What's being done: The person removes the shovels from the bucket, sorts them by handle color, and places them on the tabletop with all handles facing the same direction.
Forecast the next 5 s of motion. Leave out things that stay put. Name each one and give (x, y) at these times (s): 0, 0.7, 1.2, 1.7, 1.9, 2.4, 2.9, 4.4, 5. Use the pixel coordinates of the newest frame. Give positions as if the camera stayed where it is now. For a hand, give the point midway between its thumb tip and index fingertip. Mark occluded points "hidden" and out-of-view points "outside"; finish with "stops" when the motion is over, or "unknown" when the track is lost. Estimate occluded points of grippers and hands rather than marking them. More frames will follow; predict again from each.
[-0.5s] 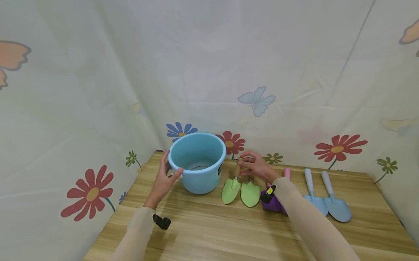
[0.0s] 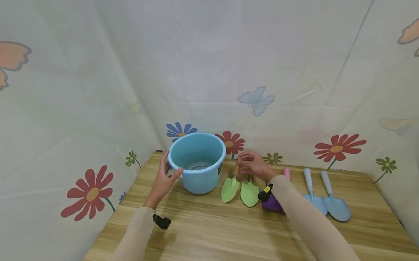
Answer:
right hand: (234, 159) (231, 158) (231, 161) (231, 162) (231, 162) (231, 161) (232, 158) (266, 169) (294, 179)

